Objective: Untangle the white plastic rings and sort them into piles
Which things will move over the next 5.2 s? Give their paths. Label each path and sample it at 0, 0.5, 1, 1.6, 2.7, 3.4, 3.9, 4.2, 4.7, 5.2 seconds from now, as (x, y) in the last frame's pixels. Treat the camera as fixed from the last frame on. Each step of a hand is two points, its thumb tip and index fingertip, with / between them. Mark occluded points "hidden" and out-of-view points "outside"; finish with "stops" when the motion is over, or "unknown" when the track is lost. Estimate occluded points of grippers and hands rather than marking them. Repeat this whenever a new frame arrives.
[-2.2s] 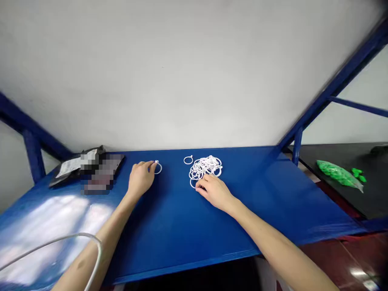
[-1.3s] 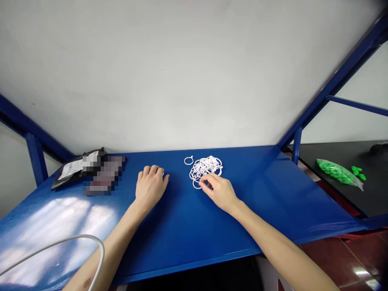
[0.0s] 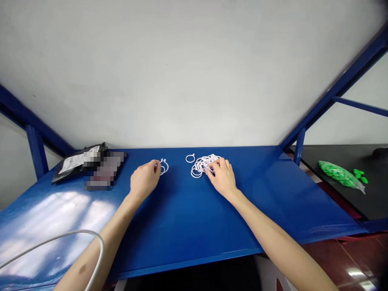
white plastic ring: (190, 158) (190, 158) (190, 158) (190, 158) (168, 165) (171, 167) stops
white plastic ring: hidden hidden hidden hidden hidden (180, 185) (159, 167) (155, 163) stops
white plastic ring: hidden hidden hidden hidden hidden hidden hidden hidden (223, 187) (205, 206)
left hand: (159, 165)/(160, 165) (179, 173)/(181, 166) (190, 182)/(191, 177) (190, 182)/(187, 181) (165, 160)/(171, 162) (181, 174)/(174, 191) (160, 163)/(162, 171) (164, 165)/(158, 159) (196, 188)/(197, 186) (208, 208)/(205, 209)
right hand: (207, 169)/(209, 167) (206, 174)/(203, 173) (202, 180)/(198, 180) (200, 158)/(201, 160) (166, 159)/(168, 162) (181, 174)/(197, 187) (219, 169)/(218, 168) (228, 178)/(229, 182) (221, 183)/(215, 182) (203, 206)/(205, 202)

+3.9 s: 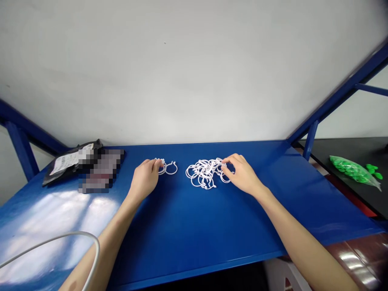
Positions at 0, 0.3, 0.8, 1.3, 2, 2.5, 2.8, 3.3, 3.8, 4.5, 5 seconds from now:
tangled bunch of white plastic rings: (206, 172) (206, 172) (206, 172) (206, 172) (206, 172) (206, 172) (206, 172) (206, 172) (206, 169) (213, 174) (216, 175)
white plastic ring: hidden hidden (229, 185) (211, 208) (168, 172) (164, 172) (164, 172) (164, 172) hidden hidden hidden
white plastic ring: hidden hidden hidden hidden hidden (208, 189) (208, 209) (211, 209) (181, 179) hidden hidden
left hand: (161, 159)/(163, 168) (165, 162)/(158, 155) (200, 186)/(200, 184) (213, 209)/(210, 209) (169, 165)/(170, 172) (208, 191)/(208, 195) (210, 205)/(208, 215) (211, 202)/(207, 215) (180, 175)/(179, 177) (186, 176)/(187, 178) (191, 181)/(194, 176)
right hand: (223, 166)/(222, 164) (232, 175)/(233, 179) (226, 181)/(219, 179) (208, 206)/(209, 201) (212, 187)/(214, 188) (208, 191)/(214, 194) (202, 215)/(214, 206) (206, 203)/(219, 204) (205, 183)/(203, 172) (226, 179)/(222, 180) (229, 169)/(227, 171)

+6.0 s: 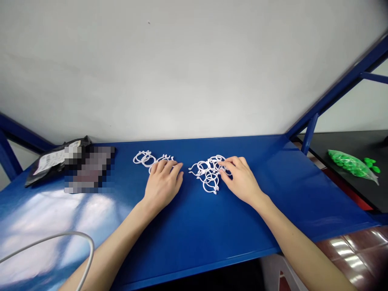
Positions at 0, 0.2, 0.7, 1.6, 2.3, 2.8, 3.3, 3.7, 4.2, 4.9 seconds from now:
tangled bunch of white plastic rings: (210, 171) (210, 171) (217, 169) (220, 168) (220, 168) (216, 170) (214, 168) (216, 168) (226, 170) (225, 176)
left hand: (181, 171)/(183, 164) (190, 176)/(193, 172) (182, 175)/(179, 175) (202, 200)/(197, 202) (202, 198)/(197, 212) (176, 170)/(173, 169) (195, 192)/(203, 179) (190, 184)/(192, 180) (190, 182)/(191, 175) (190, 181)/(185, 176)
right hand: (221, 170)/(217, 164) (218, 178)/(213, 172) (223, 175)/(221, 176) (195, 203)/(203, 210) (207, 197)/(205, 197) (220, 168)/(219, 171) (215, 175)/(214, 164) (222, 173)/(222, 175) (229, 167)/(227, 168) (227, 178)/(228, 180)

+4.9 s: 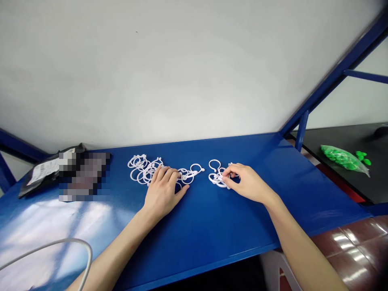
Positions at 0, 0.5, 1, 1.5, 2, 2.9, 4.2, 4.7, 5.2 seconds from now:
tangled bunch of white plastic rings: (219, 176) (221, 181) (221, 181) (221, 181) (221, 181) (214, 181) (198, 188) (217, 163) (214, 170)
white plastic ring: hidden hidden (198, 168) (194, 190) (192, 190) hidden hidden hidden hidden
left hand: (186, 183)/(182, 178) (179, 176)/(180, 175) (188, 180)/(191, 169) (189, 190)/(193, 193) (183, 191)/(182, 196) (193, 186)/(196, 176) (176, 168)/(178, 164) (189, 185)/(192, 172) (189, 184)/(189, 173)
right hand: (223, 178)/(224, 180) (200, 170)/(200, 170) (201, 170)/(201, 173) (180, 197)/(198, 196) (179, 193)/(195, 196) (218, 171)/(221, 178) (202, 190)/(201, 186) (223, 167)/(223, 168) (222, 169)/(221, 170)

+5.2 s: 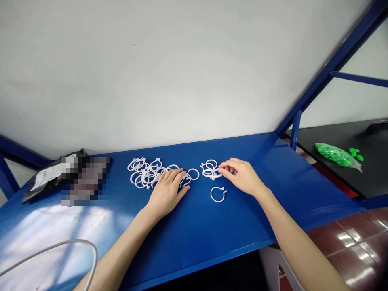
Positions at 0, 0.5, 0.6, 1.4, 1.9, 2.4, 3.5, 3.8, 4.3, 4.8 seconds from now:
tangled bunch of white plastic rings: (211, 170) (191, 176) (181, 176) (162, 169) stops
white plastic ring: (218, 194) (201, 191) (192, 188) hidden hidden hidden hidden hidden hidden hidden
white plastic ring: hidden (170, 191) (170, 191) (168, 191) (194, 192) (192, 195) (186, 203) (186, 200) (192, 186) (226, 158)
left hand: (188, 185)/(188, 174) (161, 168)/(151, 156) (163, 168)/(155, 156) (171, 201)/(166, 201) (191, 199)/(191, 204) (188, 189)/(191, 188) (187, 189)/(195, 208) (184, 185)/(193, 204) (177, 182)/(180, 178) (177, 179)/(179, 173)
right hand: (219, 169)/(219, 170) (191, 186)/(197, 160) (182, 183)/(190, 159) (210, 169)/(209, 166) (195, 183)/(193, 189) (195, 187)/(192, 182) (195, 196)/(190, 194) (195, 192)/(189, 194) (201, 182)/(197, 184) (226, 158)/(224, 154)

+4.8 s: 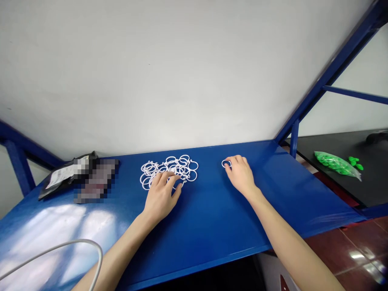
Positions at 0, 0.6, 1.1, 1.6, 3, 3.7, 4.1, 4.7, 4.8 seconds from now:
white plastic ring: (193, 166) (202, 166) (186, 189) (186, 194) (227, 160) stops
white plastic ring: (192, 175) (192, 175) (192, 175) (192, 175) (192, 175) (189, 182) (189, 187) (192, 179) (192, 179)
left hand: (179, 183)/(182, 177) (186, 185)/(187, 175) (184, 184)/(187, 185) (183, 188)/(188, 183) (180, 184)/(184, 181) (179, 184)/(186, 172) (175, 179)/(181, 178) (177, 188)/(185, 179) (177, 190)/(186, 179)
right hand: (226, 164)/(225, 160) (204, 174)/(203, 174) (193, 195)/(190, 184) (193, 194)/(187, 189) (200, 180)/(195, 174) (193, 188)/(193, 189) (193, 191)/(194, 192) (195, 186)/(195, 186) (195, 187)/(194, 187)

